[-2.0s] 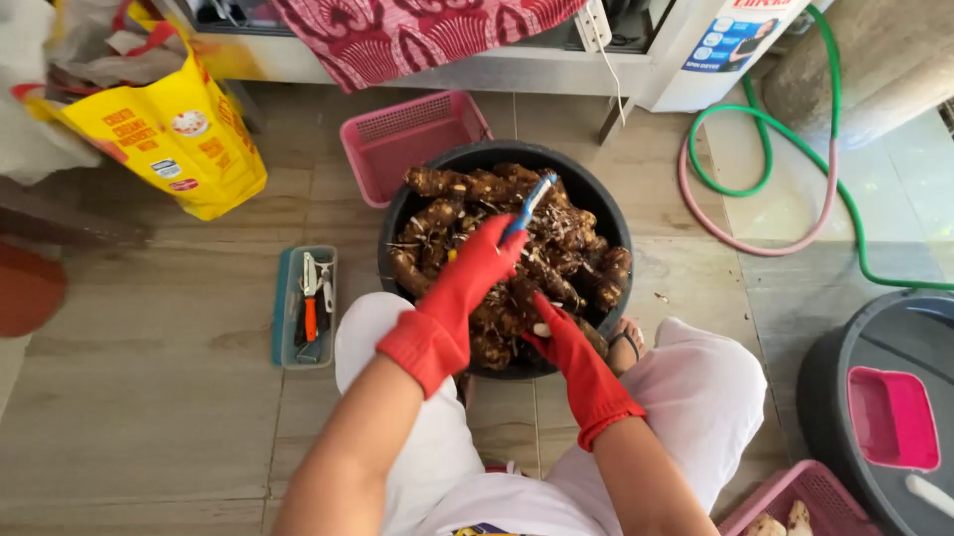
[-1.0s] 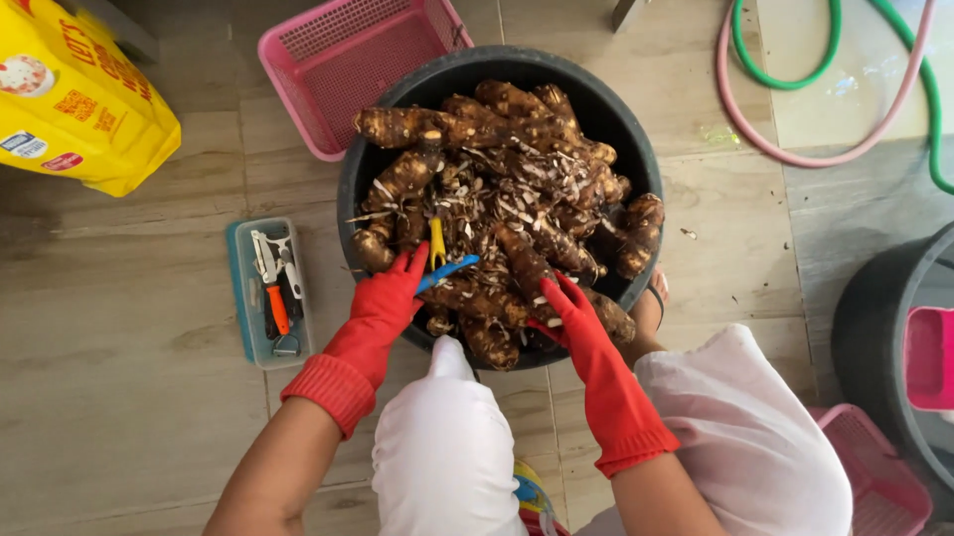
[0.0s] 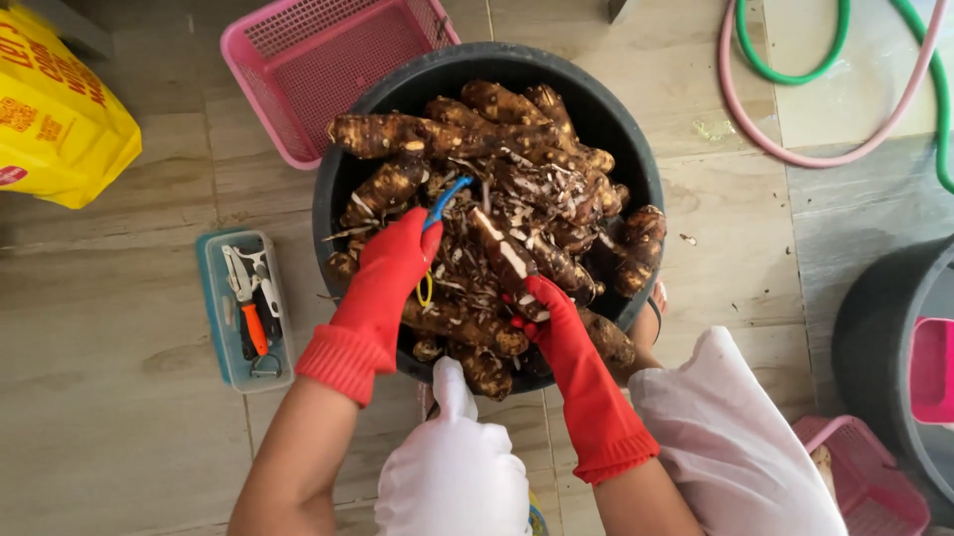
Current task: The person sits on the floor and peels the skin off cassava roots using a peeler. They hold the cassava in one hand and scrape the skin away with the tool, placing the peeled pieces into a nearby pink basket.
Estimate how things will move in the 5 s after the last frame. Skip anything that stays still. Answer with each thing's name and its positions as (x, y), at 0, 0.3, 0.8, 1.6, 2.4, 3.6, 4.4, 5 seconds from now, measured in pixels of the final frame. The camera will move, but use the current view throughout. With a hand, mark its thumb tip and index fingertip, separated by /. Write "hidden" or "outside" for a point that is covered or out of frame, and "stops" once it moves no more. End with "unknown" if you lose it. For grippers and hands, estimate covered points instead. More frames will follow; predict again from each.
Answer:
blue peeler: (434, 214) (494, 301) (508, 309) (441, 248) (469, 270) (470, 266) (473, 273) (476, 287)
partly peeled cassava root: (508, 264) (514, 275) (530, 296) (519, 306) (522, 314) (519, 310) (524, 312) (529, 315)
left hand: (441, 229)/(427, 220) (489, 320)/(480, 309) (499, 328)/(488, 323) (449, 265)/(437, 269) (473, 284)/(458, 287) (474, 279)/(459, 279) (479, 290)/(462, 293) (478, 302)/(463, 300)
right hand: (531, 282)/(530, 276) (534, 293)/(527, 297) (558, 306)/(535, 324) (546, 316)/(528, 335) (557, 309)/(527, 326) (554, 305)/(525, 322) (568, 309)/(519, 314) (572, 306)/(523, 311)

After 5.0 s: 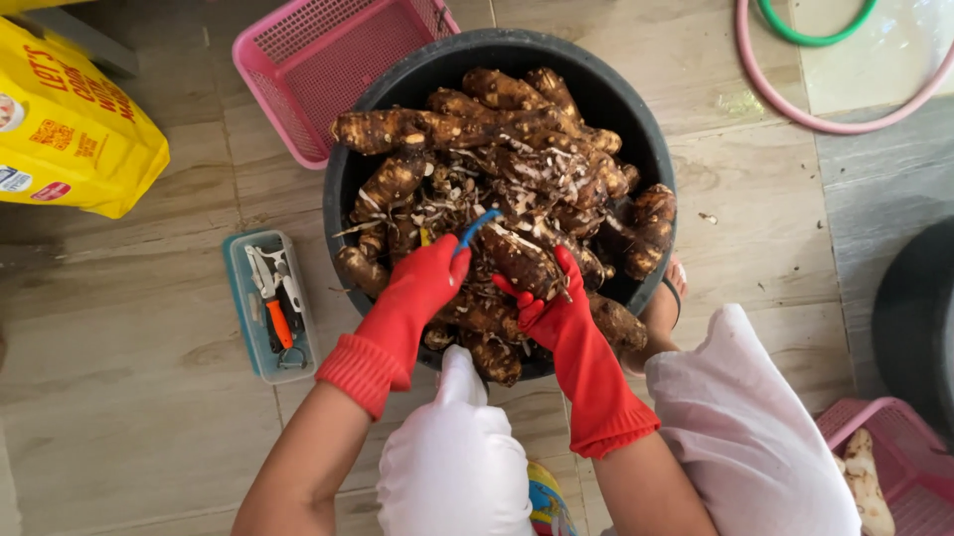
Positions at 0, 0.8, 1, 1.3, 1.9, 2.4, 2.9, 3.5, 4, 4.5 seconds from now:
blue peeler: (465, 240) (469, 236) (487, 248) (510, 296) (497, 283) (470, 257) (498, 296) (439, 251) (459, 241) (504, 276)
partly peeled cassava root: (523, 261) (520, 262) (517, 263) (516, 260) (512, 265) (506, 266) (511, 266) (501, 242) (508, 224) (522, 241)
left hand: (468, 254)/(456, 255) (469, 250)/(457, 244) (483, 266)/(470, 270) (502, 317)/(487, 316) (493, 302)/(477, 303) (476, 275)/(461, 279) (495, 316)/(478, 315) (445, 278)/(428, 269) (466, 264)/(466, 236) (500, 299)/(492, 283)
right hand: (566, 245)/(517, 258) (562, 245)/(514, 259) (550, 248)/(510, 254) (551, 247)/(517, 262) (541, 255)/(524, 268) (537, 245)/(497, 254) (542, 248)/(503, 259) (523, 248)/(520, 232) (528, 226)/(519, 218) (542, 233)/(521, 241)

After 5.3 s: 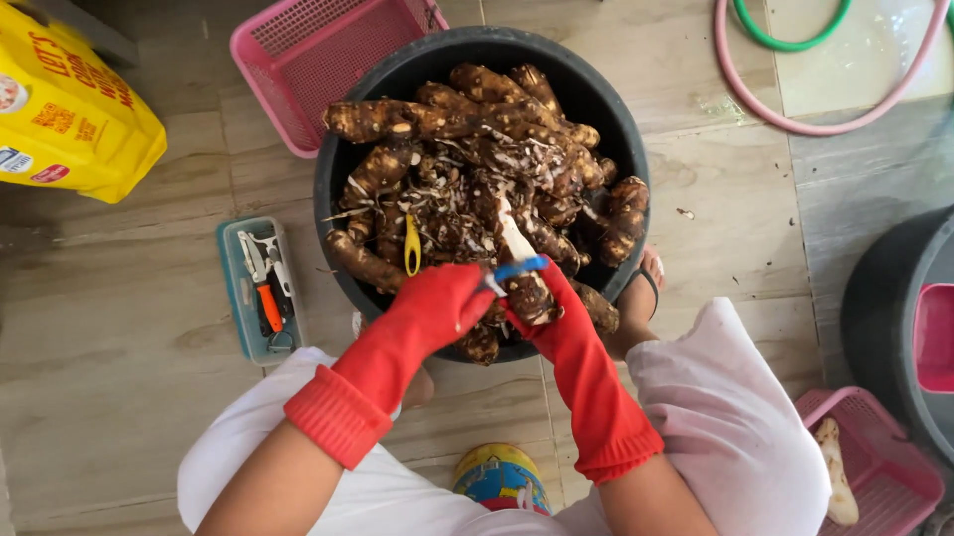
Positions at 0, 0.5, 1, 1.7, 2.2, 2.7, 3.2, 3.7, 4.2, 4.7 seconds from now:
blue peeler: (499, 275) (443, 215) (463, 226) (433, 160) (392, 158) (435, 239) (482, 286) (488, 293) (456, 276) (450, 262)
partly peeled cassava root: (519, 261) (503, 280) (501, 266) (503, 216) (497, 143) (492, 270) (503, 269) (503, 269) (488, 277) (490, 281)
left hand: (493, 297)/(474, 293) (452, 229)/(441, 228) (492, 226)/(473, 210) (458, 155)/(438, 153) (404, 154)/(397, 162) (444, 255)/(448, 254) (476, 305)/(472, 291) (484, 311)/(472, 305) (461, 299)/(451, 296) (458, 283)/(445, 285)
right hand: (552, 262)/(527, 271) (534, 279)/(493, 286) (526, 261)/(502, 272) (497, 227)/(512, 203) (489, 136)/(505, 126) (482, 284)/(491, 263) (497, 316)/(511, 268) (498, 319)/(516, 266) (478, 325)/(496, 261) (478, 336)/(492, 267)

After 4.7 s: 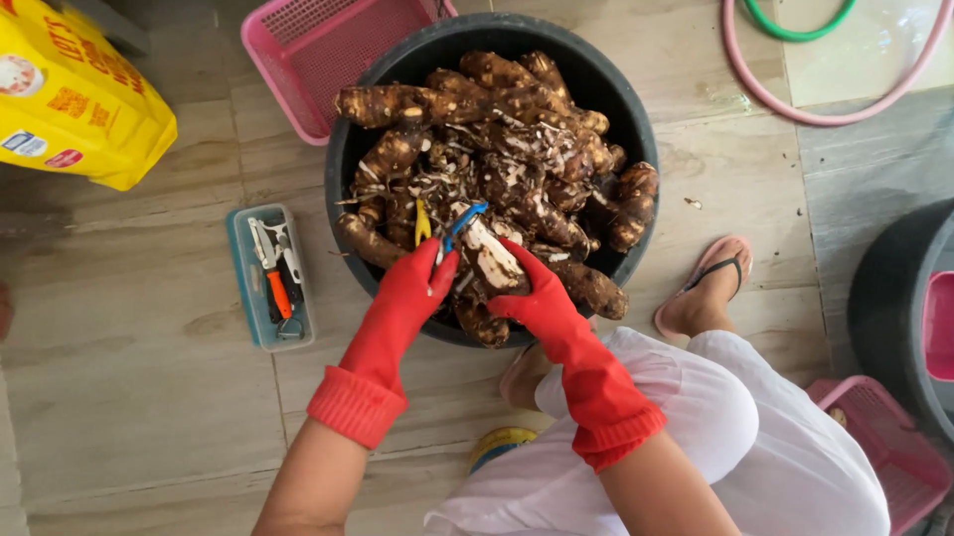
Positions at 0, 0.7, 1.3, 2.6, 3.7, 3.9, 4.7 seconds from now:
blue peeler: (450, 240) (474, 269) (457, 236) (446, 208) (447, 210) (463, 228) (417, 219)
partly peeled cassava root: (490, 258) (498, 254) (501, 259) (514, 262) (514, 263) (519, 263) (498, 266)
left hand: (458, 260)/(445, 264) (487, 292)/(472, 291) (463, 254)/(465, 263) (453, 226)/(454, 256) (454, 228)/(447, 234) (461, 252)/(469, 255) (441, 221)/(439, 220)
right hand: (479, 311)/(492, 245) (490, 293)/(505, 244) (500, 289)/(506, 244) (527, 269)/(524, 243) (533, 266)/(516, 261) (535, 253)/(514, 257) (533, 247)/(522, 246)

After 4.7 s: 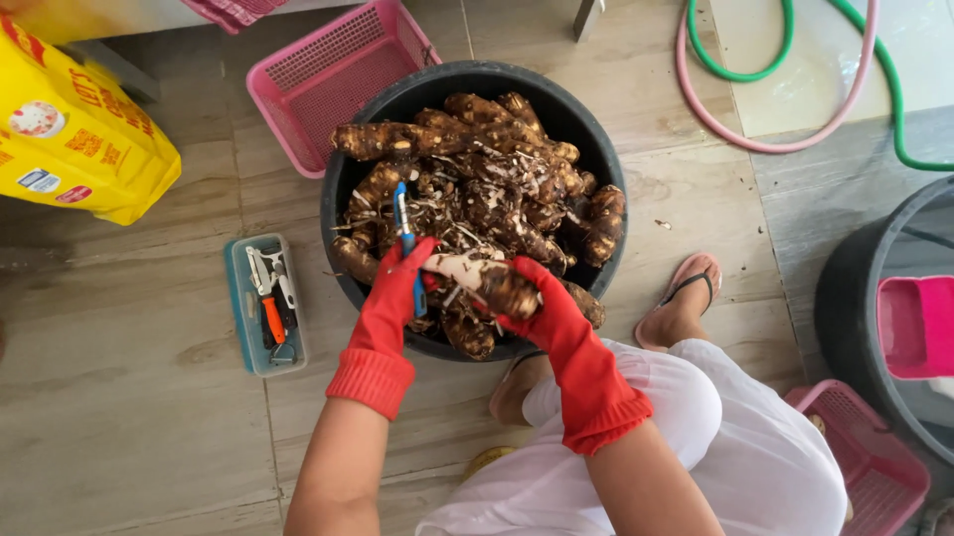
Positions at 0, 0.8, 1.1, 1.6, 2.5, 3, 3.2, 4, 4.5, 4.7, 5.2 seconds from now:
blue peeler: (407, 243) (469, 284) (454, 285) (442, 269) (455, 287) (446, 291) (429, 270) (463, 289) (434, 272) (419, 274) (425, 268)
partly peeled cassava root: (483, 283) (487, 273) (478, 280) (477, 280) (468, 284) (463, 289) (460, 286) (478, 285) (469, 287) (468, 285) (476, 278)
left hand: (429, 244)/(427, 244) (483, 309)/(469, 301) (452, 302)/(442, 301) (446, 286)/(435, 288) (450, 305)/(437, 307) (442, 310)/(430, 315) (429, 287)/(417, 292) (461, 310)/(445, 313) (439, 287)/(425, 283) (423, 286)/(413, 285) (431, 283)/(430, 288)
right hand: (512, 262)/(504, 263) (474, 293)/(492, 268) (468, 298)/(485, 274) (470, 301)/(493, 272) (472, 310)/(492, 263) (468, 315)/(485, 268) (472, 317)/(486, 266) (464, 303)/(489, 272) (462, 313)/(480, 281) (460, 313)/(480, 280) (464, 301)/(484, 281)

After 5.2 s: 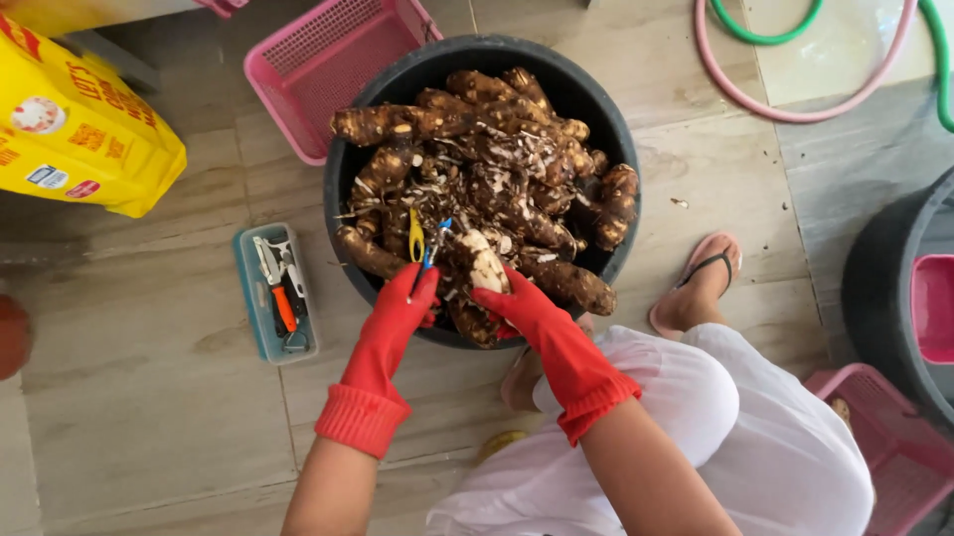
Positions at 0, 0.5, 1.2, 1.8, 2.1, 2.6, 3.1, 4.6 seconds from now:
blue peeler: (429, 258) (446, 262) (435, 253) (434, 251) (455, 275) (448, 265) (451, 256) (429, 250)
left hand: (436, 273)/(436, 277) (449, 270)/(432, 239) (441, 271)/(430, 247) (437, 268)/(425, 275) (455, 294)/(446, 297) (447, 285)/(439, 286) (451, 273)/(439, 277) (430, 267)/(429, 281)
right hand: (470, 289)/(492, 268) (492, 291)/(518, 251) (489, 291)/(511, 260) (474, 292)/(490, 278) (478, 283)/(489, 281) (481, 286)/(487, 284) (469, 292)/(491, 272) (463, 303)/(487, 270)

